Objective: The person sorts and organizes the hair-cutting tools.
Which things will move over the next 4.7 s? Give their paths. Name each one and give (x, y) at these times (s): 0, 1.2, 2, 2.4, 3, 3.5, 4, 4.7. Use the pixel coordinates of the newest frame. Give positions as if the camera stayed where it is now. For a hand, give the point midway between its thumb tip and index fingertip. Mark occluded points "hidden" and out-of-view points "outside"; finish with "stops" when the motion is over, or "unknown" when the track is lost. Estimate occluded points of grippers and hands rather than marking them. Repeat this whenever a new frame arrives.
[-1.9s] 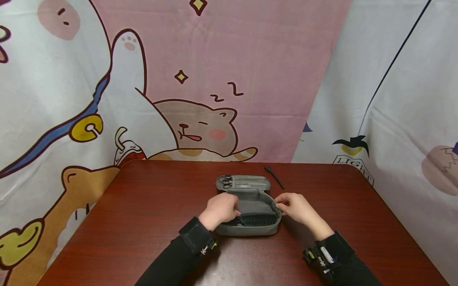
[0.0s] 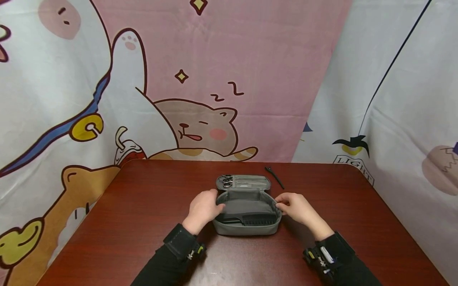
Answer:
small black cleaning brush: (275, 177) (275, 177) (275, 177) (275, 177) (275, 177) (274, 176) (275, 176) (280, 157)
right hand: (279, 206) (283, 183) (286, 178) (285, 181) (284, 184) (284, 186) (289, 187) (291, 172)

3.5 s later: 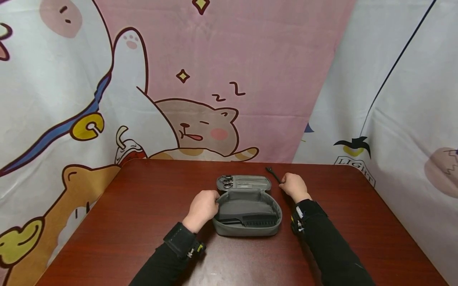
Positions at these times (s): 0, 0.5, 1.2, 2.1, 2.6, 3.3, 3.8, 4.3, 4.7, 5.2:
small black cleaning brush: (275, 176) (276, 177) (282, 158) (279, 149) (270, 156) (259, 165) (257, 174) (255, 177) (254, 178) (251, 182)
left hand: (220, 204) (220, 204) (220, 205) (221, 205) (231, 182) (252, 165) (256, 167) (247, 175) (246, 178) (246, 180)
right hand: (285, 187) (290, 188) (292, 173) (287, 167) (282, 172) (275, 176) (267, 179) (263, 181) stops

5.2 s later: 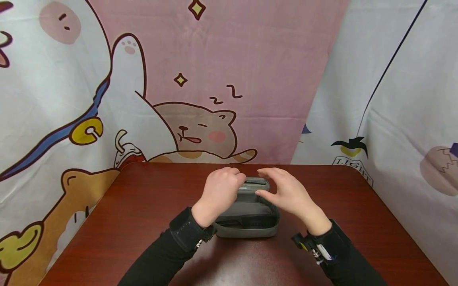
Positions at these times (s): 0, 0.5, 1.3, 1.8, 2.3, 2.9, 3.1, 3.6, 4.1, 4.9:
small black cleaning brush: (248, 183) (247, 187) (245, 193) (244, 196) (243, 198) (242, 201) (241, 202) (240, 207) (239, 209) (235, 210)
left hand: (244, 181) (244, 186) (244, 193) (243, 197) (243, 198) (240, 201) (239, 202) (236, 208) (237, 211) (235, 184)
right hand: (260, 184) (269, 188) (274, 197) (274, 202) (275, 207) (275, 207) (275, 207) (275, 207) (275, 206) (274, 181)

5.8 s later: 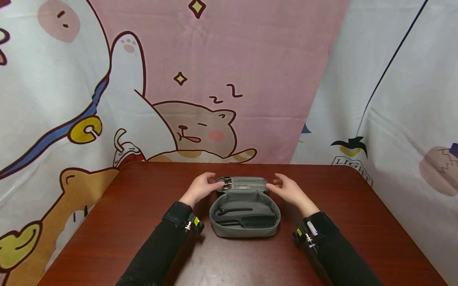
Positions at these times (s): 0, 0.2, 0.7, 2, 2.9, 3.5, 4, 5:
left hand: (221, 180) (220, 181) (219, 185) (220, 181) (219, 180) (220, 183) (220, 189) (218, 200)
right hand: (274, 180) (273, 183) (269, 187) (271, 181) (274, 180) (275, 182) (276, 186) (276, 199)

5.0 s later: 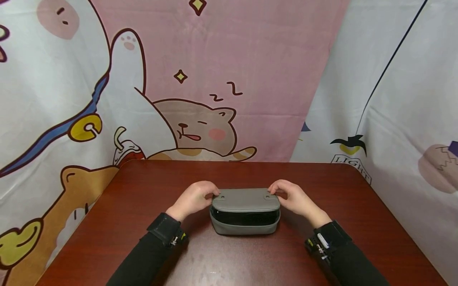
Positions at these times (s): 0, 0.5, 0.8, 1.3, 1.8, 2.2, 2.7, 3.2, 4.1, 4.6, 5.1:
gray zippered tool case: (245, 211) (245, 212) (245, 212) (245, 212) (246, 212) (246, 212) (247, 212) (246, 212) (241, 206) (237, 206) (235, 206)
left hand: (218, 198) (218, 200) (218, 200) (218, 203) (226, 209) (231, 215) (231, 213) (230, 213) (223, 194) (223, 185) (223, 185)
right hand: (276, 197) (277, 199) (278, 200) (277, 203) (274, 198) (270, 196) (266, 196) (266, 197) (268, 205) (264, 212) (261, 214)

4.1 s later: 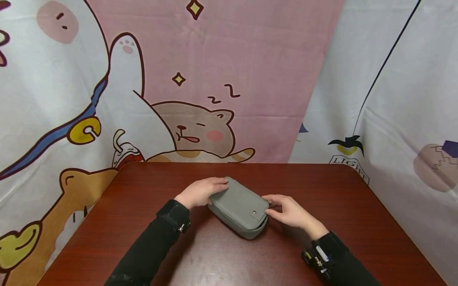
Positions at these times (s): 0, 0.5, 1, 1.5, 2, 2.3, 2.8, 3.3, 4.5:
left hand: (221, 195) (221, 187) stops
right hand: (266, 206) (262, 212) (259, 214) (265, 207) (261, 211) (260, 212) (259, 214) (263, 213) (266, 212)

